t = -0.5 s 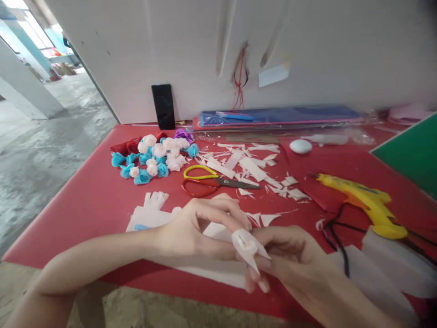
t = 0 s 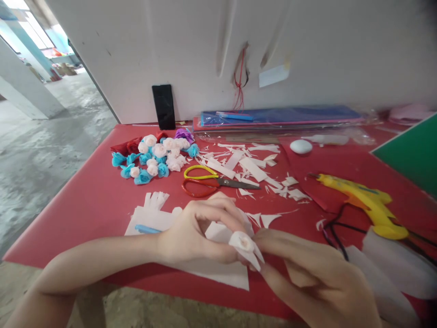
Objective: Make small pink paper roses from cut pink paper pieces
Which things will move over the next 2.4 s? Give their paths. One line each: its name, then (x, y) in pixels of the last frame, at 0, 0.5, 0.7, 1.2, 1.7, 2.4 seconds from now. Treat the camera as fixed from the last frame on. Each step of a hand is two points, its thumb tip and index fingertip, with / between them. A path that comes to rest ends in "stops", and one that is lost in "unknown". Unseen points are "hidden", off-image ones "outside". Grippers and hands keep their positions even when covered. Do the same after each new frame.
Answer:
pale pink paper rose: (245, 247) (246, 257) (246, 264) (244, 272) (249, 293) (249, 287)
left hand: (246, 261)/(246, 256) (254, 265)/(250, 259) (256, 274)/(244, 266) (254, 284)/(238, 268) (274, 309)/(239, 279) (274, 306)/(245, 278)
right hand: (253, 251)/(249, 259) (253, 253)/(250, 266) (255, 258)/(251, 276) (247, 264)/(244, 293) (259, 285)/(252, 290) (252, 295)/(252, 283)

